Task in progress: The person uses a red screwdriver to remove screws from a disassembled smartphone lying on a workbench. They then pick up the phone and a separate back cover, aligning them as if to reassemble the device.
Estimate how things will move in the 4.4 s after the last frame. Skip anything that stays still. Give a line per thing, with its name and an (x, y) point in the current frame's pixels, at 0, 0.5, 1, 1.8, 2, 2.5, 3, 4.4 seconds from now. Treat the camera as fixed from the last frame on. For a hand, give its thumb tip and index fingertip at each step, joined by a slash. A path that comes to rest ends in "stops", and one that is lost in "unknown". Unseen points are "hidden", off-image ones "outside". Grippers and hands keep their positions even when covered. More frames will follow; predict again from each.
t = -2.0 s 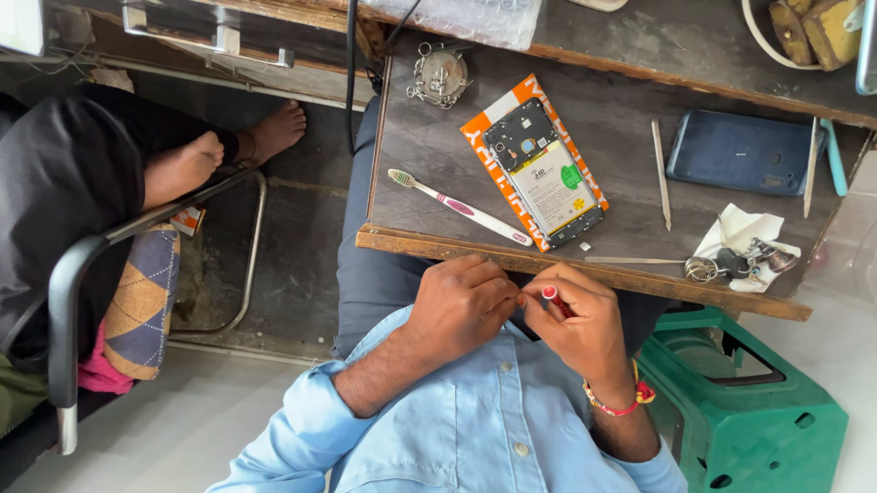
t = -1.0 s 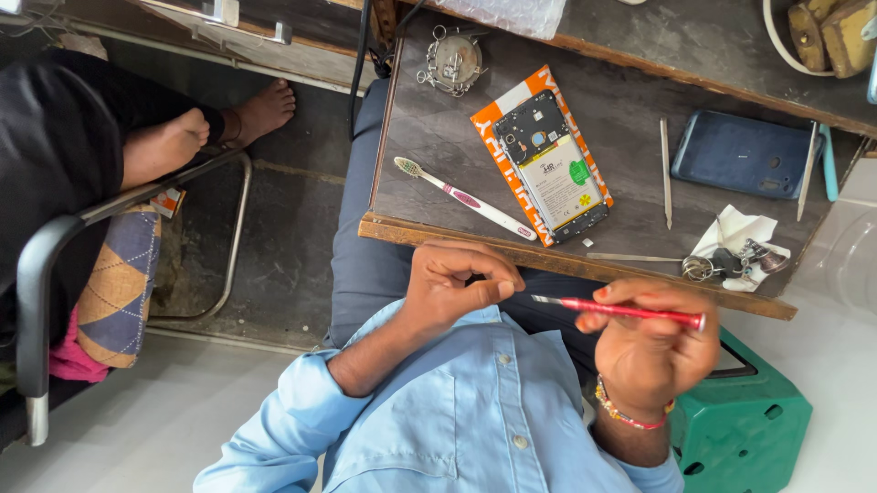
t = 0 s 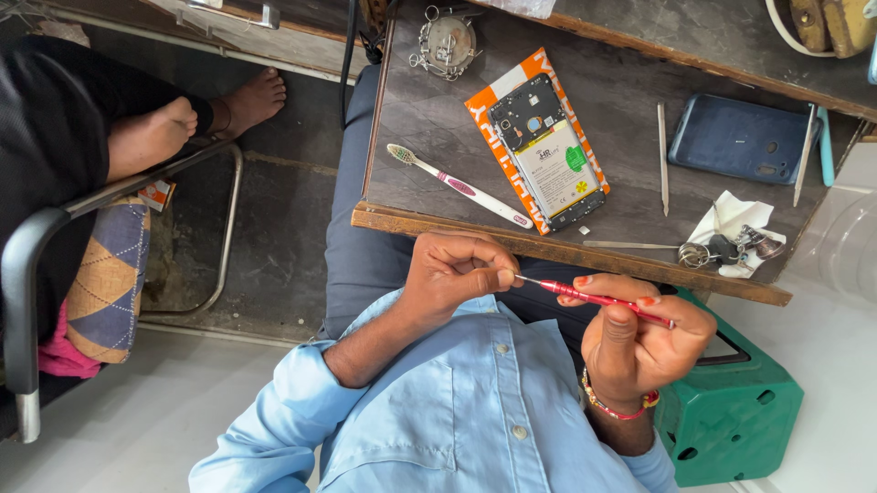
red screwdriver: (600, 300) (580, 300) (574, 294) (670, 271) (692, 239) (625, 143) (592, 115) (570, 101)
left hand: (506, 276)/(508, 275) (506, 277)/(508, 275) (506, 276)/(510, 270) (527, 205)/(531, 124) (529, 176)/(539, 59) (502, 135)/(515, 78) (496, 131)/(511, 75) (493, 131)/(505, 72)
right hand: (619, 308)/(655, 302) (611, 322)/(641, 311) (606, 317)/(626, 310) (697, 283)/(722, 281) (719, 249)/(740, 247) (638, 150)/(666, 138) (601, 118)/(619, 104) (561, 96)/(582, 82)

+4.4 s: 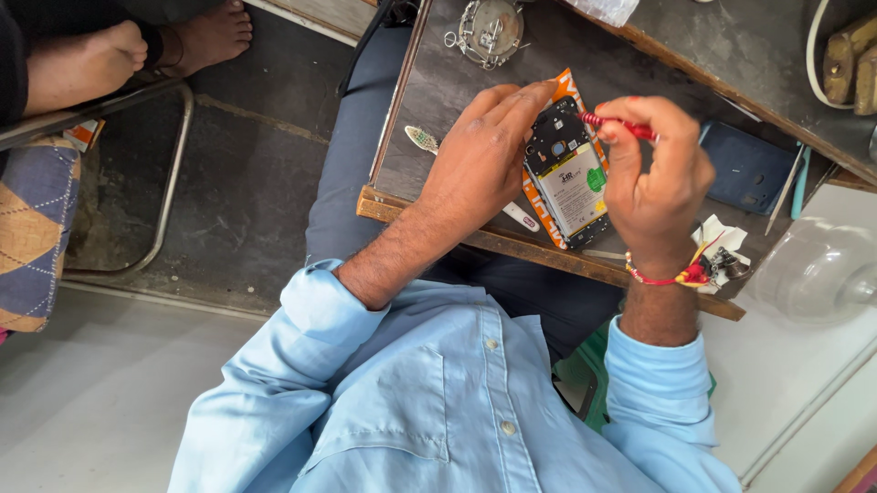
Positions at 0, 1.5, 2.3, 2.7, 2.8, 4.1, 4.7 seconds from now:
red screwdriver: (614, 125) (715, 336) (670, 233) (638, 231) (636, 227) (634, 246) (634, 246)
opened smartphone with exposed battery: (569, 174) (569, 174) (569, 174) (569, 174) (569, 174) (448, 272) (452, 270)
left hand: (518, 136)/(547, 79) (800, 215)/(763, 199) outside outside outside (458, 394)/(474, 323) (510, 349)/(533, 295)
right hand: (604, 118)/(631, 108) (778, 372)/(775, 369) (700, 270)/(707, 278) (656, 271)/(666, 276) (654, 277)/(665, 278) (474, 423)/(600, 396) (489, 413)/(571, 394)

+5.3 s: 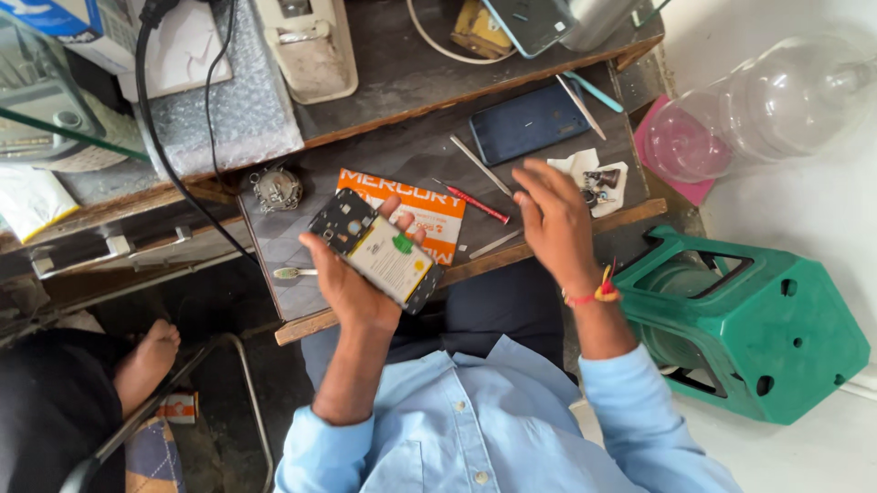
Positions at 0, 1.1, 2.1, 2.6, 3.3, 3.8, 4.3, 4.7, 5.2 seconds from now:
opened smartphone with exposed battery: (375, 251) (221, 350) (395, 334) (392, 315) (272, 349) (316, 325) (307, 335) (305, 338) (300, 323)
orange and white Mercury packet: (404, 212) (384, 233) (412, 257) (397, 238) (513, 163) (340, 202) stops
dark phone back cover with light blue rim: (528, 21) (528, 21) (528, 21) (528, 21) (528, 21) (528, 21) (528, 21) outside (509, 58)
small black SIM tray: hidden hidden hidden hidden hidden (508, 6) (508, 6) outside (515, 71)
left hand: (297, 240)/(365, 197) (111, 388)/(165, 301) (313, 321)/(390, 282) (312, 303)/(368, 262) (193, 366)/(245, 300) (239, 327)/(299, 275) (235, 335)/(297, 281) (241, 331)/(300, 278) (245, 310)/(308, 260)
right hand: (521, 195)/(517, 173) (432, 247)/(430, 228) (453, 290)/(446, 263) (435, 264)/(428, 234) (545, 188)/(543, 178) (516, 194)/(496, 171) (503, 187)/(498, 163) (531, 8)/(560, 16) (549, 101)/(587, 88)

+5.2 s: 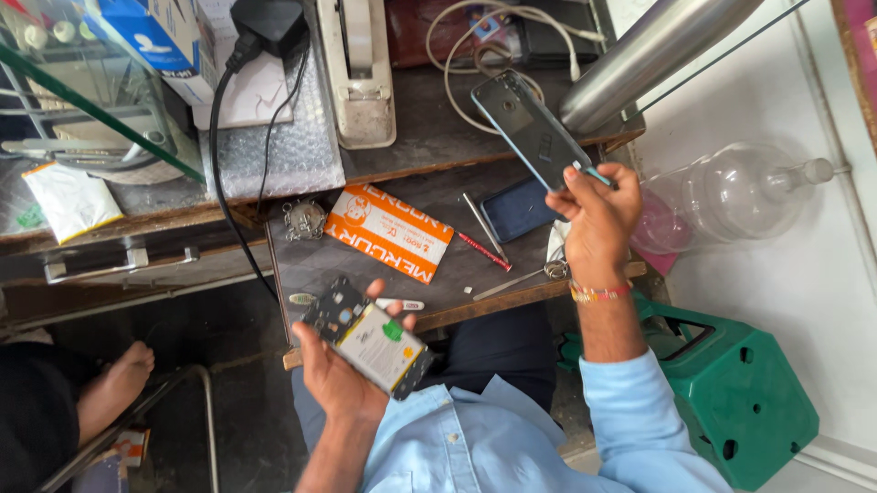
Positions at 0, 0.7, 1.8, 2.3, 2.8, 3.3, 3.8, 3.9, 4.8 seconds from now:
opened smartphone with exposed battery: (366, 338) (391, 241) (341, 241) stops
dark phone back cover with light blue rim: (536, 134) (481, 237) (446, 268) (410, 283) (412, 280) (415, 288) (405, 298) (406, 297) (394, 308)
small black SIM tray: (544, 145) (501, 252) (466, 282) (431, 296) (484, 274) (531, 254) (565, 264) (552, 263) (517, 218)
left hand: (290, 328)/(353, 286) (333, 240)/(356, 215) (385, 291)/(375, 261) (395, 301)/(393, 282) (403, 300)/(397, 281) (395, 306)/(391, 285) (391, 310)/(387, 294) (392, 310)/(389, 290) (370, 322)/(370, 304)
right hand: (573, 172)/(602, 165) (532, 282)/(558, 266) (497, 305)/(517, 286) (432, 313)/(440, 290) (441, 299)/(441, 287) (542, 255)/(539, 250) (574, 260)/(573, 250) (566, 262)/(565, 253) (532, 210)/(534, 210)

